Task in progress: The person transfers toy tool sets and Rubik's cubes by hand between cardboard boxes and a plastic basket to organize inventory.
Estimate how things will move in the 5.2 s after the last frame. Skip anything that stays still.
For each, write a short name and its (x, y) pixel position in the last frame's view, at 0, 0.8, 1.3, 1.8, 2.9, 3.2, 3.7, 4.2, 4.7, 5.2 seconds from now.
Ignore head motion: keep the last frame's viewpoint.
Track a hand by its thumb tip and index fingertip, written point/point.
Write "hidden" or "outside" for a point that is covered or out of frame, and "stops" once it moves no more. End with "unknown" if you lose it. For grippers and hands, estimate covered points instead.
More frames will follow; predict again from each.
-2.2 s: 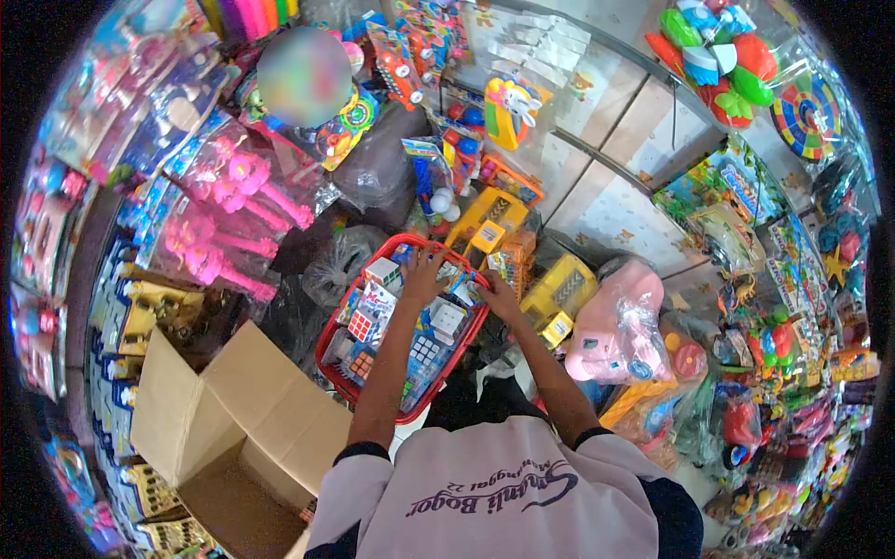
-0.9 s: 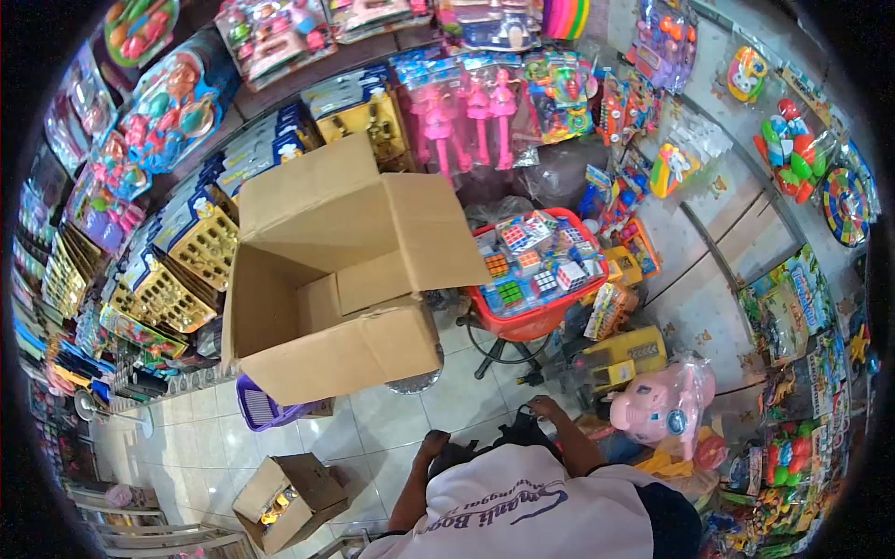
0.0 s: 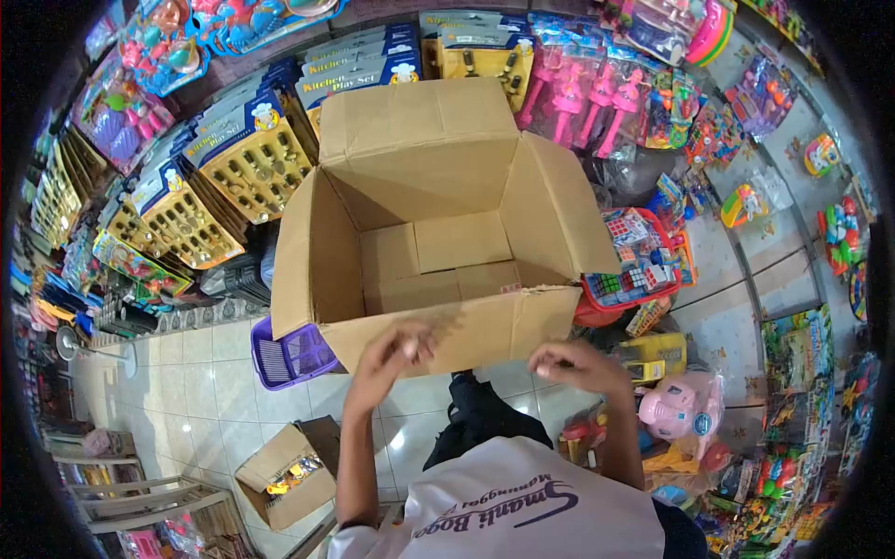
wrapped Rubik's cube, yellow face: hidden (474, 310) (468, 314) (424, 237) (349, 205) (355, 204) (357, 207) (412, 223) (597, 255) (664, 262)
wrapped Rubik's cube, red face: hidden (509, 302) (505, 293) (470, 225) (355, 203) (363, 195) (364, 194) (405, 210) (578, 242) (649, 249)
wrapped Rubik's cube, orange face: hidden (399, 326) (399, 326) (399, 326) (399, 326) (399, 326) (396, 306) (485, 224) (631, 260) (684, 261)
left hand: (416, 345)/(428, 332) (457, 301)/(453, 294) (482, 310)/(479, 301) (428, 242)/(427, 231) (344, 193)/(345, 197) (355, 185)/(356, 196) (356, 187)/(362, 197) (391, 198)/(413, 199) (574, 221)/(583, 222) (649, 239)/(646, 245)
right hand: (540, 374)/(536, 371) (497, 296)/(498, 291) (492, 293)/(502, 289) (463, 227)/(461, 225) (385, 213)/(387, 208) (417, 311)/(398, 302) (408, 309)/(385, 296) (488, 252)/(489, 205) (617, 282)/(630, 238) (680, 275)/(682, 255)

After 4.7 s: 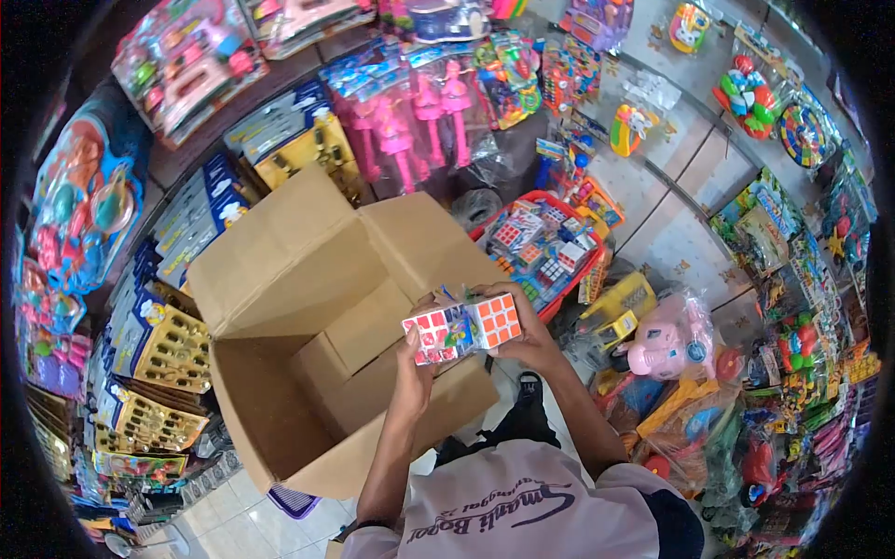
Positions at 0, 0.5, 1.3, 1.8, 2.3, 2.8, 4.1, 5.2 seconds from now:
wrapped Rubik's cube, yellow face: (445, 352) (559, 261) (533, 238) (538, 232) (549, 230) (554, 229) (547, 260) (546, 265)
wrapped Rubik's cube, red face: (429, 335) (525, 266) (505, 237) (513, 235) (520, 236) (561, 228) (551, 242) (551, 243)
wrapped Rubik's cube, orange face: (496, 320) (584, 242) (550, 241) (556, 227) (555, 223) hidden (540, 244) (540, 244)
left hand: (409, 326)/(432, 304) (532, 247)/(536, 248) (511, 229)/(508, 230) (519, 220)/(515, 225) (531, 216)/(525, 225) (538, 223)/(539, 229) (531, 259)/(521, 263) (550, 280)/(535, 257)
right hand: (491, 352)/(488, 292) (586, 259)/(580, 234) (554, 250)/(556, 234) (559, 237)/(561, 213) (567, 229)/(560, 206) (576, 230)/(570, 208) (570, 250)/(566, 225) (578, 225)/(581, 211)

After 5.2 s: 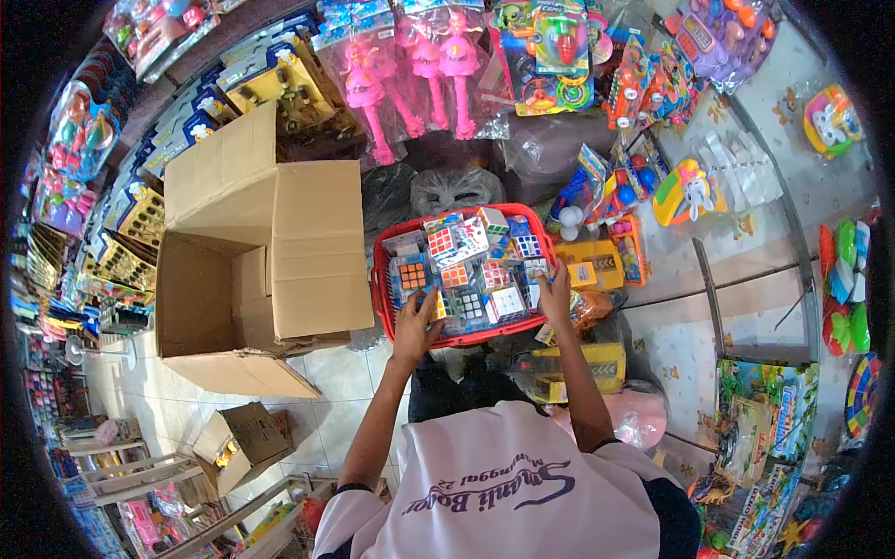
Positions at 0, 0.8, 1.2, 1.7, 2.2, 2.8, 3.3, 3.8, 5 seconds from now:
red plastic basket: (464, 274) (464, 274) (465, 276) (481, 323) (498, 409) (522, 558) outside outside outside
wrapped Rubik's cube, yellow face: (436, 306) (455, 352) stops
left hand: (444, 321)/(436, 288) (426, 316)/(408, 288) (395, 302)/(381, 297) (407, 331)/(402, 323) (429, 377)/(428, 357) (521, 507)/(535, 491) outside outside outside
right hand: (540, 274)/(558, 259) (548, 267)/(558, 262) (541, 262)/(550, 258) (560, 334)/(568, 328) (550, 461)/(560, 458) outside outside outside outside

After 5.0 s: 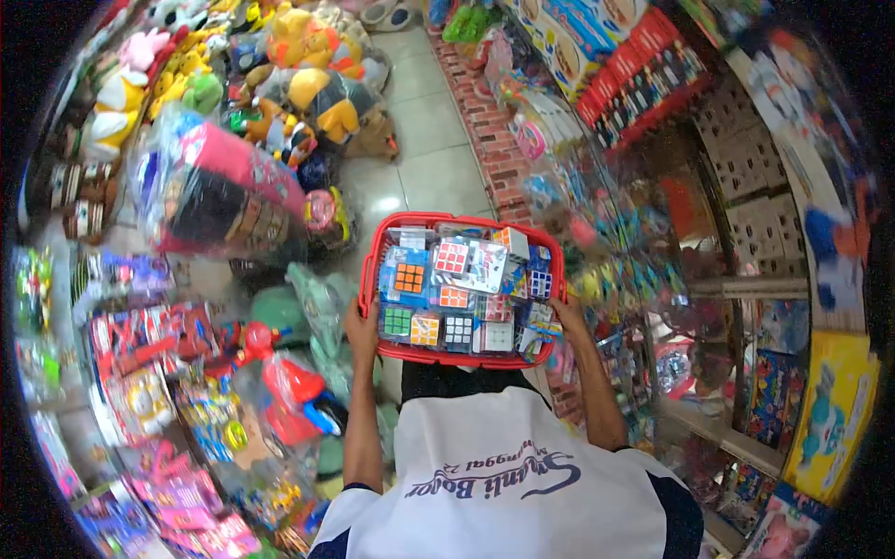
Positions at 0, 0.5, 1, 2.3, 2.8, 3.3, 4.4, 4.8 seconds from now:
red plastic basket: (460, 291) (419, 183) (442, 156) (457, 153) (457, 153) (457, 153) hidden hidden
left hand: (376, 299)/(368, 299) (354, 168)/(352, 166) (394, 146)/(381, 154) (392, 216)/(391, 220) (394, 236)/(397, 236) (507, 312)/(506, 315) (547, 515)/(547, 506) (552, 544)/(554, 536)
right hand: (549, 300)/(546, 294) (476, 208)/(475, 208) (467, 182)/(469, 180) (462, 222)/(462, 226) (468, 314)/(469, 313) (440, 411)/(440, 407) (483, 541)/(482, 532) outside/(486, 556)

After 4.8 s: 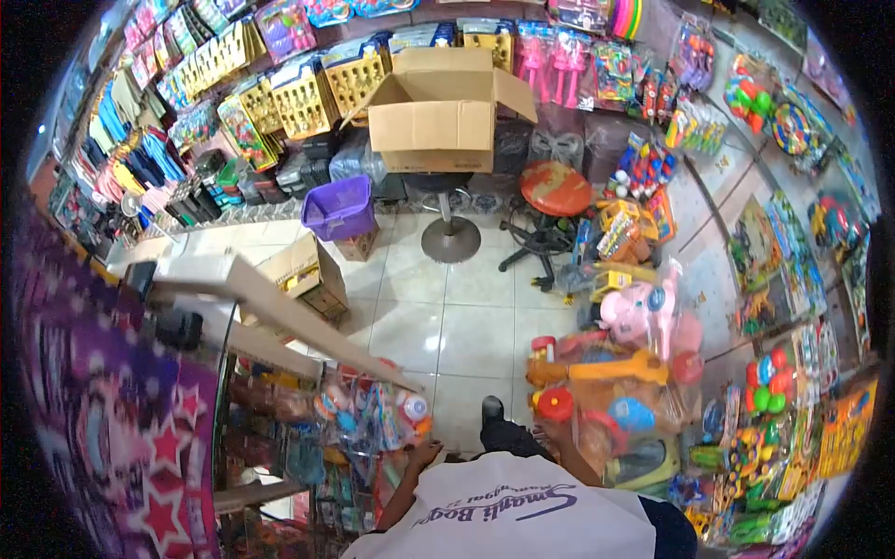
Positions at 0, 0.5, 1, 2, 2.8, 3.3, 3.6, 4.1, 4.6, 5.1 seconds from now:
purple plastic basket: (340, 208) (340, 208) (340, 208) (340, 208) (340, 210) (319, 182) (290, 163) (282, 113) (318, 84) (357, 57)
left hand: (445, 443)/(442, 439) (428, 357)/(425, 359) (375, 289)/(377, 296) (322, 224)/(325, 228) (306, 233)/(302, 233) (283, 204)/(282, 207) (250, 190)/(248, 193) (239, 137)/(240, 139) (259, 106)/(263, 109) (277, 88)/(285, 86)
right hand: (535, 421)/(533, 426) (496, 320)/(497, 324) (450, 250)/(453, 256) (374, 211)/(377, 215) (363, 207)/(375, 204) (349, 173)/(354, 168) (321, 150)/(327, 145) (315, 94)/(321, 88) (351, 78)/(369, 67) (391, 62)/(414, 52)

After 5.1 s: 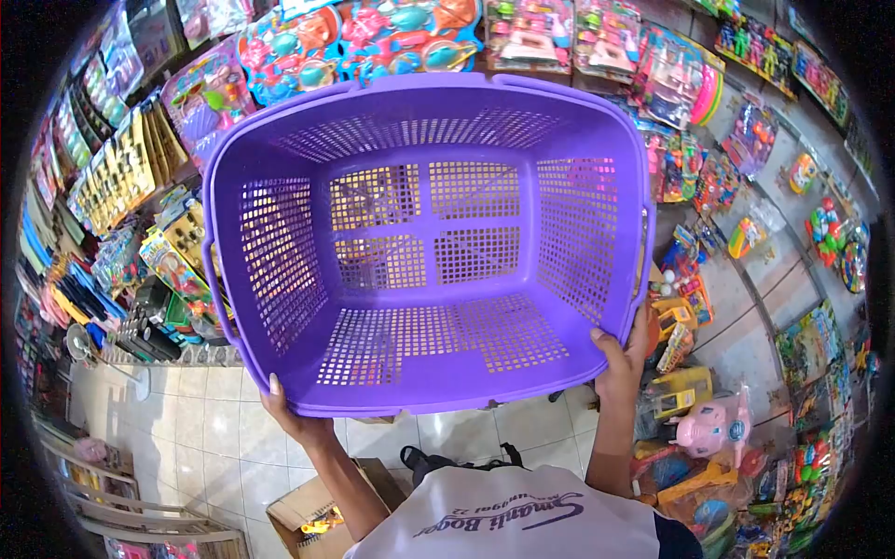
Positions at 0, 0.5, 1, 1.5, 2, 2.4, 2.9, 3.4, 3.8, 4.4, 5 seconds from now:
purple plastic basket: (428, 240) (650, 277) (728, 259) (734, 240) (704, 269) (669, 286) (663, 288) stops
left hand: (265, 381)/(270, 347) (461, 346)/(458, 315) (629, 268)/(617, 253) (674, 244)/(663, 237) (668, 282)/(657, 277) (629, 317)/(615, 311) (631, 316)/(615, 318) (604, 392)/(596, 394) (590, 421)/(587, 416) (561, 407)/(557, 408) (450, 312)/(426, 306)
right hand: (597, 334)/(623, 290) (713, 390)/(734, 363) (753, 372)/(769, 362) (761, 331)/(770, 323) (730, 321)/(733, 313) (701, 315)/(701, 308) (701, 310)/(692, 313) (671, 383)/(663, 390) (653, 385)/(649, 392) (644, 345)/(642, 347) (623, 253)/(629, 237)

